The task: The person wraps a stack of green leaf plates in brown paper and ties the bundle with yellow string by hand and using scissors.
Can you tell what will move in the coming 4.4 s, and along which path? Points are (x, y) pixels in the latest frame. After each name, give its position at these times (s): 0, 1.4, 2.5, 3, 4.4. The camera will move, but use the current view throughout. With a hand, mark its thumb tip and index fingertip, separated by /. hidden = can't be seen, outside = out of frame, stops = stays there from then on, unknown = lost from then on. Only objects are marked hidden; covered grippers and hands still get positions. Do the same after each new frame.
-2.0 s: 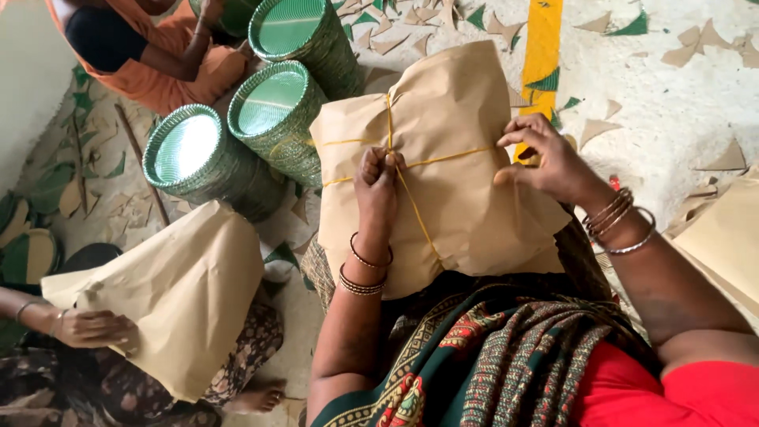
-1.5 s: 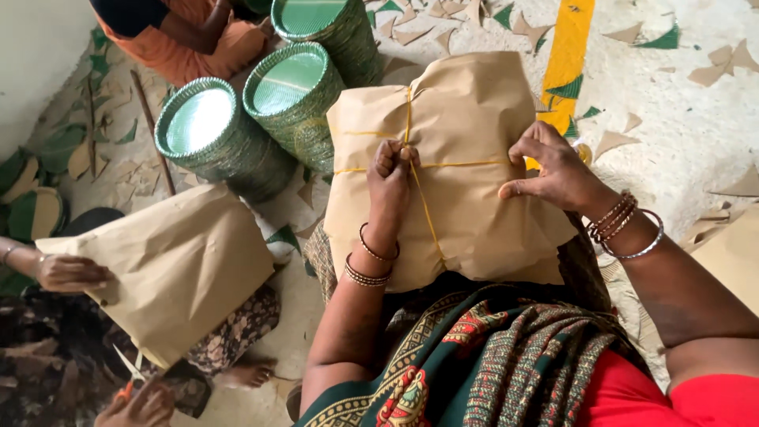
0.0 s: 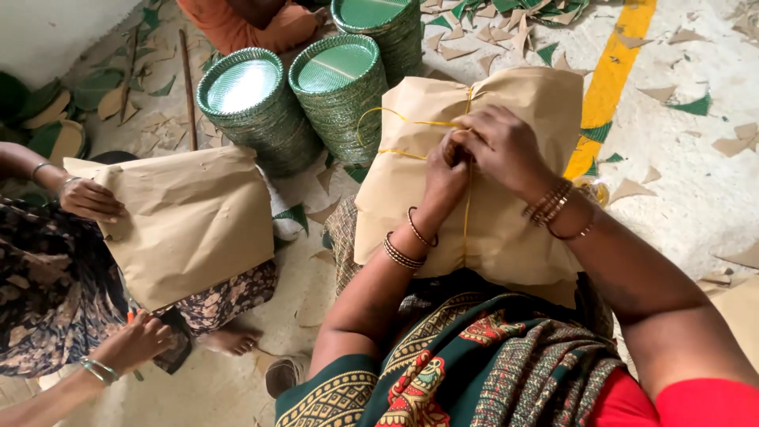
brown paper-wrapped bundle: (472, 184) (480, 177) (481, 171) (487, 172) (490, 175)
yellow string: (457, 128) (488, 142) (503, 139) (507, 142) (503, 131)
left hand: (465, 153)/(465, 147) (414, 116)/(418, 102) (390, 161)/(389, 150) (403, 167)/(395, 162) (445, 132)/(445, 112)
right hand: (461, 139)/(465, 120) (479, 112)/(479, 123) (492, 107)/(491, 123) stops

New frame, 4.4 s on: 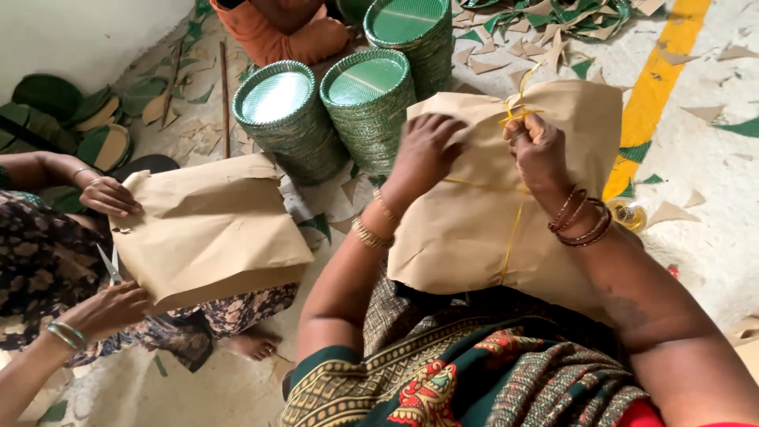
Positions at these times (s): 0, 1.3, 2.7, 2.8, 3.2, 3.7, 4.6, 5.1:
yellow string: (522, 148) (511, 150) (505, 150) (505, 151) (502, 149) (506, 155) stops
left hand: (462, 148)/(462, 128) (497, 125)/(503, 121) (503, 125)/(497, 133) (502, 125)/(496, 133) (503, 121)/(497, 130) (508, 120)/(502, 129) (502, 123)/(509, 125) (498, 125)/(508, 123)
right hand: (510, 122)/(509, 138) (511, 86)/(507, 89) (576, 153)/(566, 149) (569, 125)/(569, 119) (541, 110)/(547, 114) (526, 195)/(526, 191) (520, 186)/(524, 179) (533, 187)/(521, 181)

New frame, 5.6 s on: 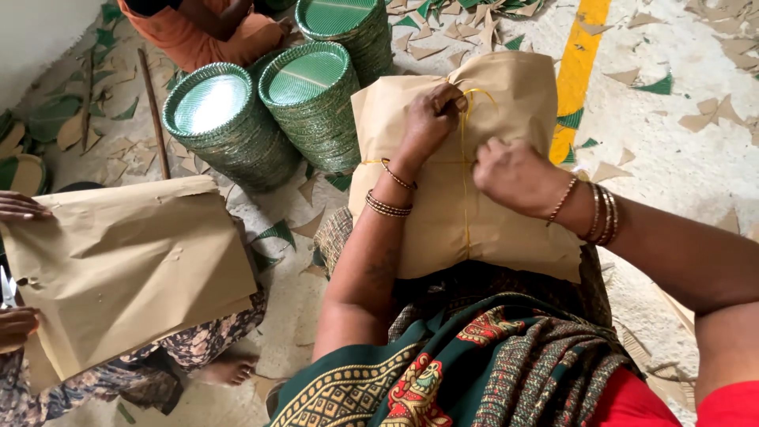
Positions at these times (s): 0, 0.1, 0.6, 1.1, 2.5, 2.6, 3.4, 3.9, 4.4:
brown paper-wrapped bundle: (460, 168) (459, 168) (463, 171) (461, 170) (459, 173) (461, 175) (464, 179) (467, 182) (472, 173)
yellow string: (464, 136) (463, 136) (463, 143) (461, 143) (465, 147) (464, 149) (452, 176) (458, 171) (470, 159)
left hand: (451, 106)/(460, 103) (452, 105)/(460, 103) (449, 110)/(457, 107) (448, 111)/(456, 108) (450, 114)/(458, 111) (451, 116)/(458, 111) (473, 137)/(470, 116) (457, 113)/(464, 113) (440, 111)/(452, 111)
right hand: (491, 173)/(495, 172) (489, 175)/(491, 172) (471, 183)/(484, 174) (483, 179)/(482, 176) (470, 180)/(467, 173) (464, 172)/(462, 163) (429, 111)/(430, 105) (491, 28)/(491, 34) (429, 29)/(429, 35)

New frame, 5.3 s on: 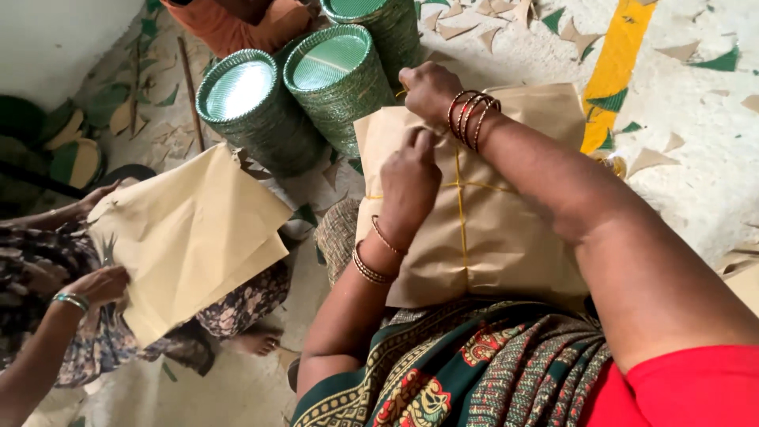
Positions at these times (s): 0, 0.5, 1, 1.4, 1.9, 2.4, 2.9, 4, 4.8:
brown paper-wrapped bundle: (472, 199) (472, 210) (472, 215) (482, 221) (484, 218) (487, 218) (483, 223) (487, 220) (491, 228)
yellow string: (458, 178) (452, 190) (450, 174) (461, 208) (456, 208) (456, 191) (455, 189) (460, 193) (475, 181)
left hand: (432, 150)/(438, 140) (444, 160)/(440, 164) (455, 187)/(449, 189) (450, 197)/(444, 169) (444, 175)/(442, 170) (444, 166)/(446, 171) (445, 167)/(446, 169) (459, 161)/(458, 169) (472, 192)/(466, 192)
right hand: (414, 90)/(409, 88) (405, 85)/(408, 86) (407, 76)/(410, 79) (382, 98)/(387, 99) (391, 106)/(395, 109) (467, 171)/(456, 156) (470, 184)/(472, 175) (491, 104)/(482, 122) (433, 103)/(444, 110)

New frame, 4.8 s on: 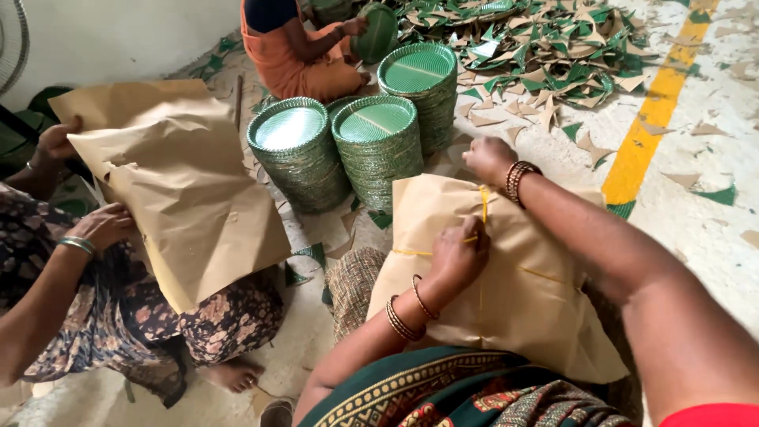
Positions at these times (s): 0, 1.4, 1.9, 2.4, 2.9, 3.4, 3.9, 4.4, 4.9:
yellow string: (485, 225) (480, 220) (481, 225) (482, 237) (483, 248) stops
left hand: (483, 231)/(477, 231) (479, 224)/(473, 221) (478, 220)/(472, 222) (479, 226)/(475, 226) (475, 223)/(470, 222) (437, 288)/(465, 254) (486, 246)/(499, 238) (493, 171)/(498, 171) (486, 181)/(487, 187)
right hand: (460, 154)/(468, 162) (533, 178)/(525, 187) (465, 138)/(470, 153) (456, 161)/(461, 164) (469, 172)/(470, 175) (460, 182)/(465, 184) (460, 181)/(466, 184) (459, 177)/(465, 178) (465, 159)/(470, 163)

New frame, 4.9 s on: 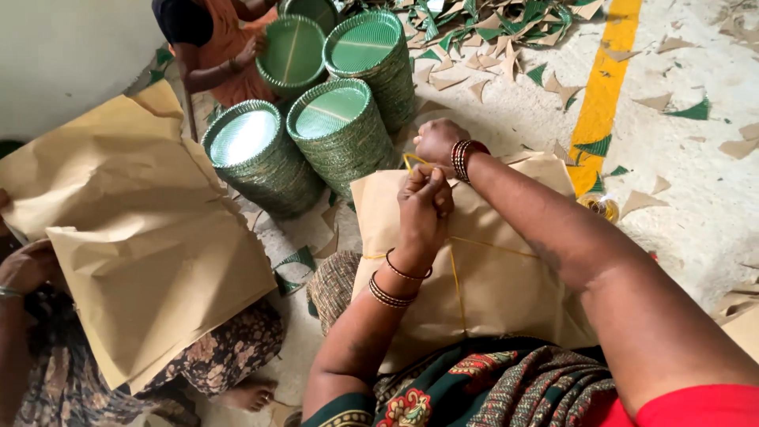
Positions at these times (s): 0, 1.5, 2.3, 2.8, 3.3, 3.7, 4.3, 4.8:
brown paper-wrapped bundle: (468, 255) (470, 260) (467, 263) (464, 264) (454, 271) (451, 274) (452, 273) (459, 264)
left hand: (436, 171)/(438, 176) (441, 203)/(445, 185) (450, 198)/(451, 190) (442, 196)/(441, 188) (417, 195)/(416, 190) (431, 188)/(431, 193) (432, 190)/(435, 193) (439, 196)/(433, 194)
right hand: (416, 146)/(423, 149) (407, 163)/(416, 158) (437, 123)/(441, 139) (449, 180)/(454, 183) (456, 192)/(451, 194) (450, 199)/(445, 201) (443, 186)/(440, 184) (446, 171)/(448, 168)

